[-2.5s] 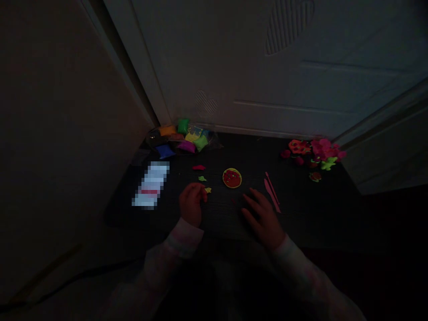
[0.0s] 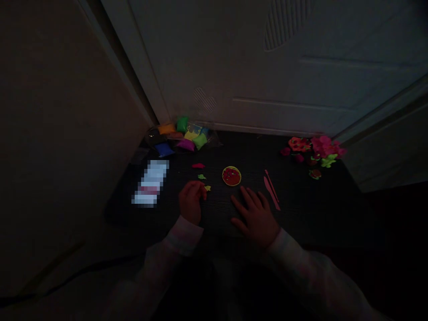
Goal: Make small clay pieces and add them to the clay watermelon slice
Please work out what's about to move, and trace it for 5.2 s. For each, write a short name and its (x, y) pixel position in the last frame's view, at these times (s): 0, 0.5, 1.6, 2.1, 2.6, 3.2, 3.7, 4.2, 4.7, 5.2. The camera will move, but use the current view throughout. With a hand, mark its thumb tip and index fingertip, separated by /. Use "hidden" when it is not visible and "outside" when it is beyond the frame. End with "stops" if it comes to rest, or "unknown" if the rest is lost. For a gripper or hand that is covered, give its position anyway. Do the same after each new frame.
pink plastic clay knife: (271, 193) (271, 193) (271, 193) (271, 193) (269, 189) (264, 201) (276, 215) (265, 205) (253, 224) (243, 217)
left hand: (199, 183)/(202, 186) (199, 183)/(202, 185) (199, 184)/(203, 186) (199, 183)/(202, 186) (201, 184)/(205, 187) (229, 203)/(234, 200) (229, 203)/(231, 202) (228, 193)/(236, 198) (234, 210)/(234, 205) (230, 206)/(232, 204)
right hand: (232, 219)/(230, 198) (232, 220)/(230, 199) (231, 219)/(228, 200) (240, 214)/(235, 194) (262, 202)/(266, 196) (273, 209)/(273, 212) (293, 235)/(283, 228) (285, 223)/(272, 216) (272, 236)/(262, 226) (248, 215)/(248, 224)

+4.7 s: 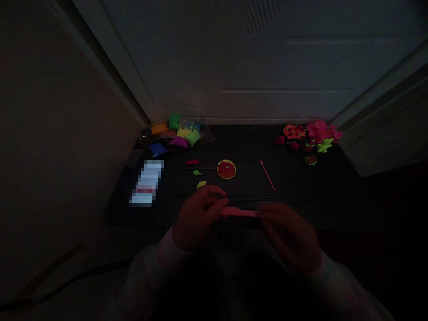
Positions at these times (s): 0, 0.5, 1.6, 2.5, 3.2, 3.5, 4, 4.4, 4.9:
pink plastic clay knife: (243, 213) (237, 208) (233, 196) (234, 196) (239, 195) (238, 206) (235, 220) (237, 219) (236, 215)
small red clay piece: hidden hidden hidden hidden hidden (226, 206) (224, 221) (227, 218) (228, 215)
left hand: (226, 202)/(226, 197) (225, 199)/(227, 197) (226, 208)/(229, 198) (225, 207)/(229, 197) (206, 194)/(213, 195) (208, 193)/(221, 215) (211, 209)/(213, 230) (227, 217)/(227, 221) (223, 214)/(227, 220)
right hand: (265, 224)/(254, 215) (243, 206)/(245, 214) (239, 195)/(245, 200) (234, 195)/(247, 200) (248, 188)/(249, 199) (257, 208)/(247, 204) (252, 221)/(245, 216) (246, 221)/(244, 222) (247, 216)/(246, 219)

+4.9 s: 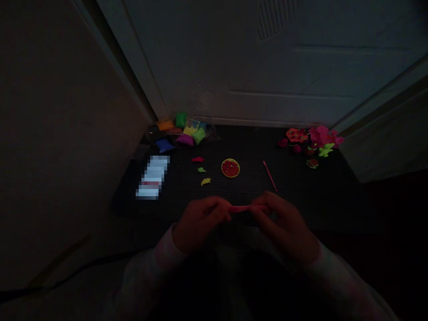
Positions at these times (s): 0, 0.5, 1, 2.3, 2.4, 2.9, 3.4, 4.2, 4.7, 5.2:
pink plastic clay knife: (243, 208) (244, 207) (245, 207) (243, 203) (243, 204) (241, 200) (241, 199) (245, 191) (265, 189) (263, 191)
small red clay piece: (235, 209) (236, 209) (237, 209) (233, 204) (234, 204) (232, 199) (232, 197) (230, 198) hidden hidden
left hand: (230, 208)/(233, 214) (232, 211)/(234, 222) (231, 213)/(233, 221) (231, 211)/(233, 199) (228, 208)/(231, 201) (222, 202)/(227, 200) (219, 198)/(224, 193) (224, 200)/(226, 199) (228, 199)/(228, 197) (228, 207)/(229, 197)
right hand: (252, 210)/(251, 213) (252, 209)/(250, 213) (253, 207)/(252, 212) (251, 206)/(249, 209) (251, 206)/(248, 208) (249, 206)/(247, 206) (249, 204)/(247, 205) (255, 201)/(249, 195) (269, 202)/(265, 193) (257, 204)/(253, 195)

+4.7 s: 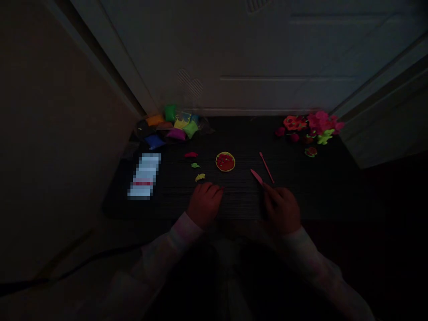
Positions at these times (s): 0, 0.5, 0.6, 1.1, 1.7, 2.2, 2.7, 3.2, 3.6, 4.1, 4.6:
left hand: (223, 195)/(224, 192) (223, 202)/(224, 192) (225, 204)/(226, 191) (224, 207)/(223, 194) (221, 210)/(222, 195) (220, 209)/(223, 194) (218, 209)/(218, 202) (224, 207)/(225, 191) stops
right hand: (266, 194)/(262, 185) (253, 198)/(249, 189) (245, 198)/(240, 190) (232, 200)/(222, 191) (232, 199)/(222, 189) (232, 202)/(222, 195) (233, 200)/(223, 192) stops

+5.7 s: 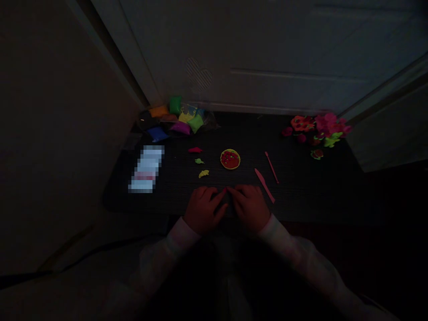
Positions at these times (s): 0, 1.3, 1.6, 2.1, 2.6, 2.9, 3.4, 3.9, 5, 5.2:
elongated red clay lump: (195, 150) (195, 150) (195, 150) (195, 150) (195, 150) (195, 150) (195, 150) (195, 150) (208, 160) (224, 182)
left hand: (226, 206)/(225, 193) (225, 207)/(224, 194) (225, 207)/(224, 195) (216, 204)/(216, 197) (214, 202)/(214, 196) (214, 203)/(214, 197) (214, 202)/(214, 197) (211, 197)/(212, 192) (209, 165)/(212, 160) (224, 186)/(228, 181)
right hand: (235, 198)/(227, 189) (234, 199)/(226, 190) (233, 201)/(224, 191) (232, 203)/(222, 193) (232, 201)/(224, 191) (231, 204)/(222, 193) (231, 203)/(221, 193) (231, 195)/(231, 187) (238, 182)/(237, 174) (235, 191)/(230, 180)

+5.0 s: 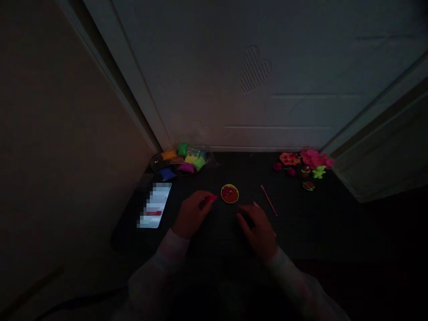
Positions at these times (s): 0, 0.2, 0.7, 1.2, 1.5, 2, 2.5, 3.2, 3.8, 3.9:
elongated red clay lump: (211, 197) (225, 217) (228, 242) (198, 213) (196, 185) (203, 188) stops
tiny pinch of red clay: hidden hidden hidden (239, 239) (238, 222) (235, 225) hidden hidden (235, 227) (235, 228)
left hand: (212, 201)/(214, 196) (226, 221)/(228, 216) (230, 245)/(233, 245) (201, 213)/(201, 210) (197, 187)/(197, 182) (204, 188)/(206, 186) (195, 184)/(197, 183) (191, 186)/(193, 184) stops
right hand: (238, 217)/(237, 208) (235, 225)/(230, 215) (235, 245)/(231, 244) (240, 239)/(241, 241) (238, 231)/(235, 226) (240, 227)/(233, 224) (234, 235)/(241, 237) (237, 232)/(240, 226) (240, 227)/(236, 226) (241, 225)/(236, 226)

